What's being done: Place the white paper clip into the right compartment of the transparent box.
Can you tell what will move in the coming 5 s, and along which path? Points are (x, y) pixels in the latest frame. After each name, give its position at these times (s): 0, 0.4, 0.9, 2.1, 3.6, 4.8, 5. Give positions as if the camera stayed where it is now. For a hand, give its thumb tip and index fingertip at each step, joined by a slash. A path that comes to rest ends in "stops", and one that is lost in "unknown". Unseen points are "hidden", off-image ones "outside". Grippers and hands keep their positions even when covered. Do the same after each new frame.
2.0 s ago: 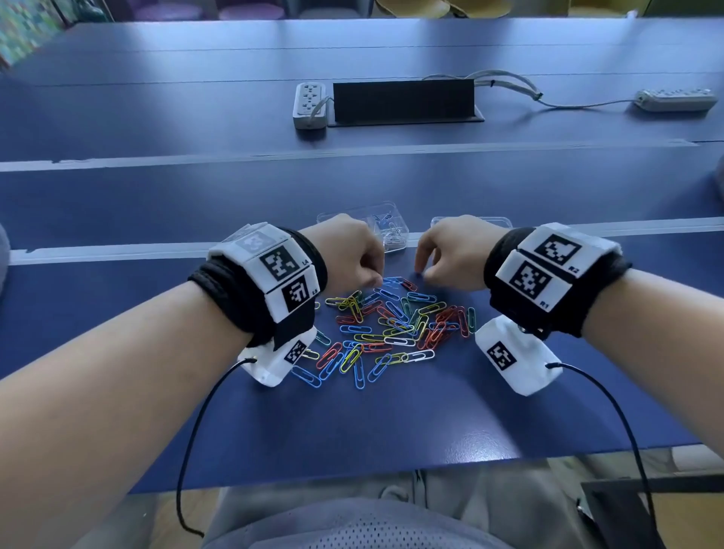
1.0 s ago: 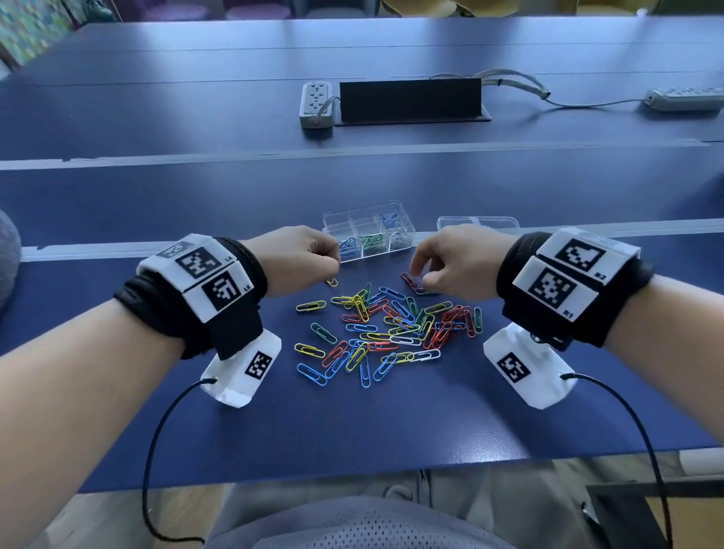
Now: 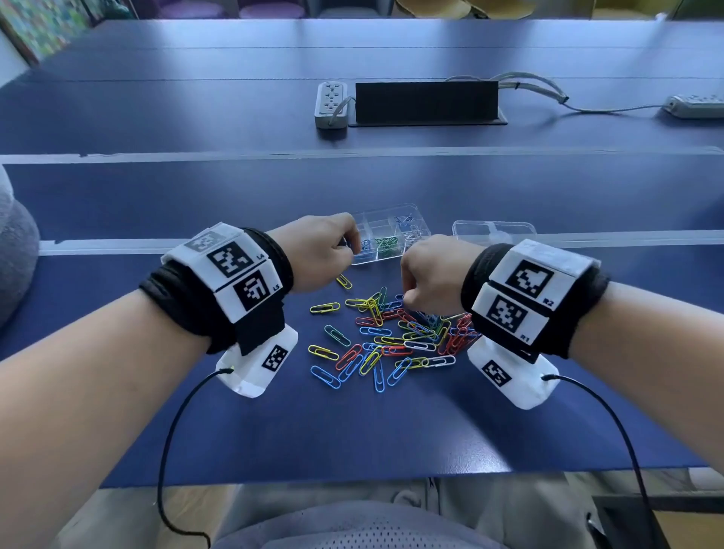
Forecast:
left hand: (343, 244)/(359, 249) (352, 234)/(369, 238) (355, 234)/(374, 239) (350, 239)/(385, 238) (372, 315)/(375, 319) (382, 285)/(393, 295) (388, 272)/(387, 292)
right hand: (401, 290)/(419, 299) (402, 302)/(417, 301) (410, 197)/(402, 193) (413, 204)/(386, 211) (419, 308)/(415, 309) (420, 321)/(422, 324) (421, 325)/(423, 327)

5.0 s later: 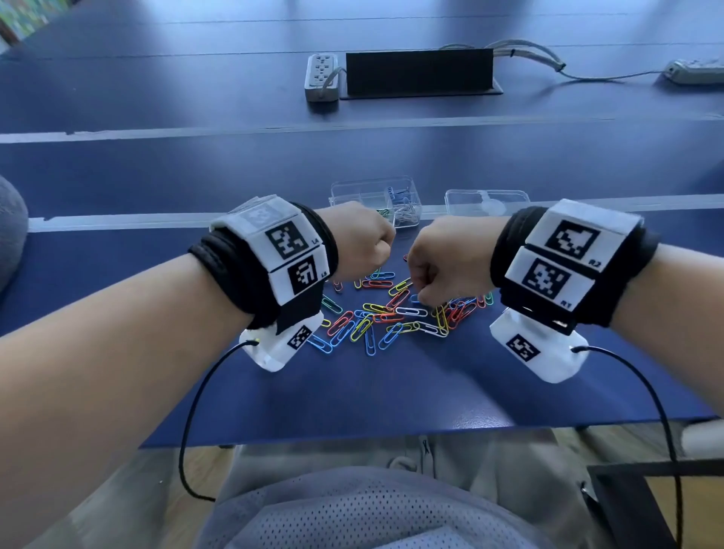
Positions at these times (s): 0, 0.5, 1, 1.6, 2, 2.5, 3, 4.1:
blue paper clip: (320, 344) (320, 344) (320, 344) (325, 345) (322, 303) (317, 248) hidden hidden
blue paper clip: (389, 337) (389, 337) (389, 337) (383, 342) (406, 285) (423, 191) (419, 173) hidden
left hand: (378, 238)/(377, 259) (392, 267)/(391, 269) (381, 224)/(364, 240) (330, 344)/(326, 334) (317, 334)/(310, 333) (320, 239)/(323, 232) (347, 201)/(362, 205) (343, 204)/(361, 205)
right hand: (412, 291)/(414, 293) (424, 269)/(436, 274) (485, 241)/(479, 226) (383, 333)/(374, 331) (381, 285)/(384, 286) (400, 179)/(402, 185) (402, 165)/(395, 172) (406, 170)/(374, 178)

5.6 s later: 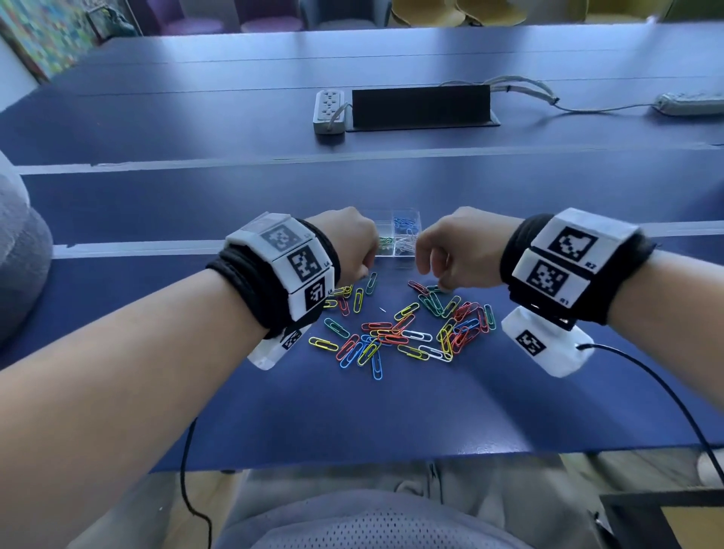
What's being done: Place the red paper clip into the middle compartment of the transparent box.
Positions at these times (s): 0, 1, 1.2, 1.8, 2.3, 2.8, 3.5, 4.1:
left hand: (367, 265)/(369, 271) (383, 277)/(387, 279) (399, 264)/(410, 267) (444, 310)/(453, 291) (445, 285)/(437, 290) (376, 247)/(397, 242) (350, 211)/(378, 214) (378, 219)/(409, 221)
right hand: (438, 281)/(418, 273) (421, 293)/(444, 300) (423, 306)/(437, 304) (482, 301)/(482, 294) (490, 295)/(507, 300) (436, 227)/(416, 233) (386, 208)/(370, 210) (436, 211)/(409, 200)

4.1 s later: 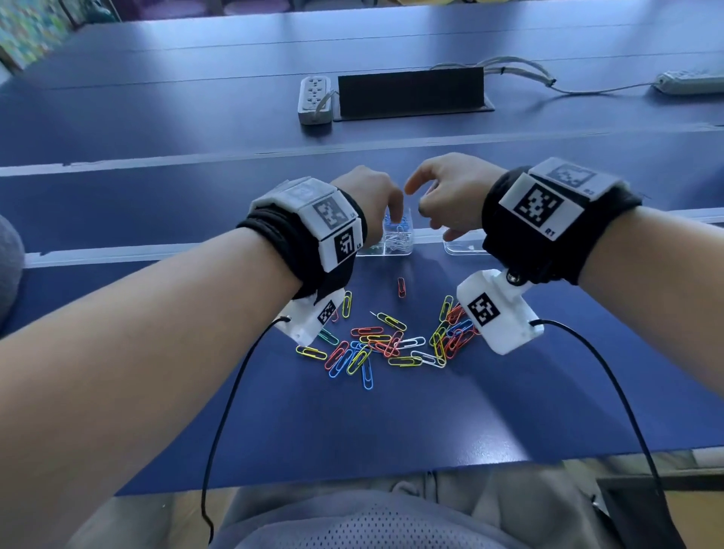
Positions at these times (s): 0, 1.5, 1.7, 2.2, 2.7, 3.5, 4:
left hand: (367, 218)/(400, 218) (332, 309)/(332, 311) (332, 313)/(327, 306) (344, 306)/(338, 300) (369, 295)/(371, 307) (371, 318)/(363, 315) (353, 279)/(366, 295)
right hand: (427, 208)/(399, 196) (396, 286)/(394, 285) (385, 321)/(383, 325) (389, 307)/(402, 312) (453, 309)/(453, 323) (477, 284)/(478, 285) (449, 310)/(459, 302)

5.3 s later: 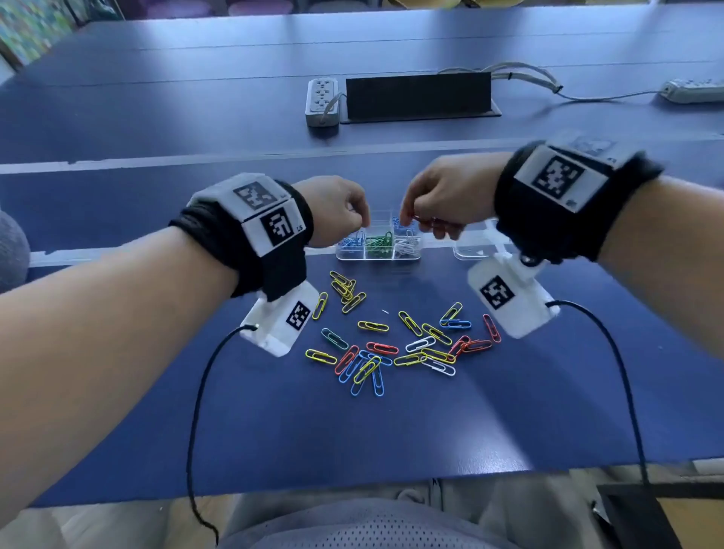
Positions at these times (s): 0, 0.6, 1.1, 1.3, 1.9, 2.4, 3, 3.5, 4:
left hand: (354, 211)/(372, 222) (357, 203)/(376, 200) (375, 205)/(403, 190) (372, 205)/(401, 198) (390, 219)/(404, 206) (382, 293)/(386, 292) (392, 337)/(391, 336) (371, 312)/(400, 312) (367, 360)/(356, 350)
right hand: (423, 207)/(405, 230) (383, 199)/(376, 203) (419, 189)/(408, 190) (438, 199)/(422, 193) (447, 227)/(426, 225) (471, 301)/(450, 312) (492, 334)/(488, 337) (469, 359)/(469, 346) (467, 327)/(442, 336)

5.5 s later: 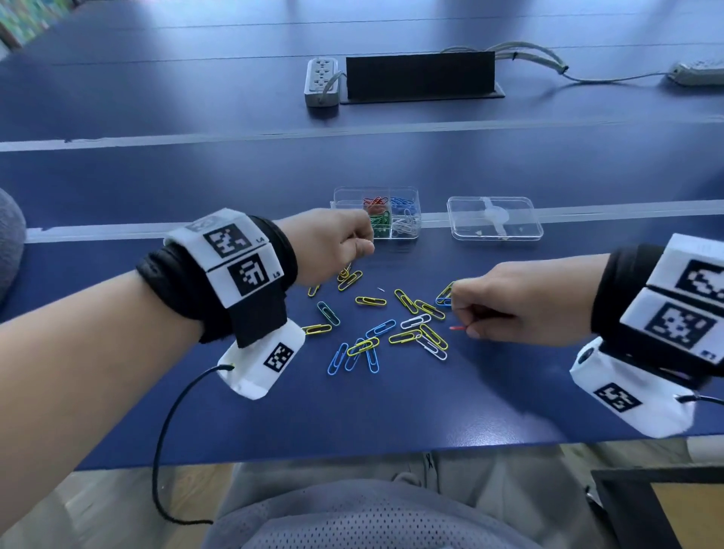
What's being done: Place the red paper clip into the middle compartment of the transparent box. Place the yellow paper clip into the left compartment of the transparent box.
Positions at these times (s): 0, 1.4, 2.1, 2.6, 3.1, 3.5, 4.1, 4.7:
bunch of yellow paper clips: (339, 264) (339, 264) (339, 264) (334, 258) (329, 251) hidden hidden hidden
yellow paper clip: (350, 281) (350, 281) (350, 281) (357, 281) (369, 255) (367, 257) hidden hidden
yellow paper clip: (313, 289) (313, 289) (313, 289) (313, 289) (313, 289) (313, 289) (321, 287) (328, 285)
left hand: (372, 243)/(366, 248) (373, 224)/(368, 164) (372, 204)/(363, 173) (332, 268)/(332, 262) (328, 256)/(348, 246) (302, 238)/(322, 250) (326, 280)/(312, 277) (327, 285)/(319, 287)
right hand: (462, 327)/(481, 325) (377, 187)/(383, 191) (385, 188)/(384, 188) (339, 269)/(343, 258) (379, 252)/(367, 251) (369, 229)/(368, 243) (377, 258)/(399, 264) (383, 259)/(374, 257)

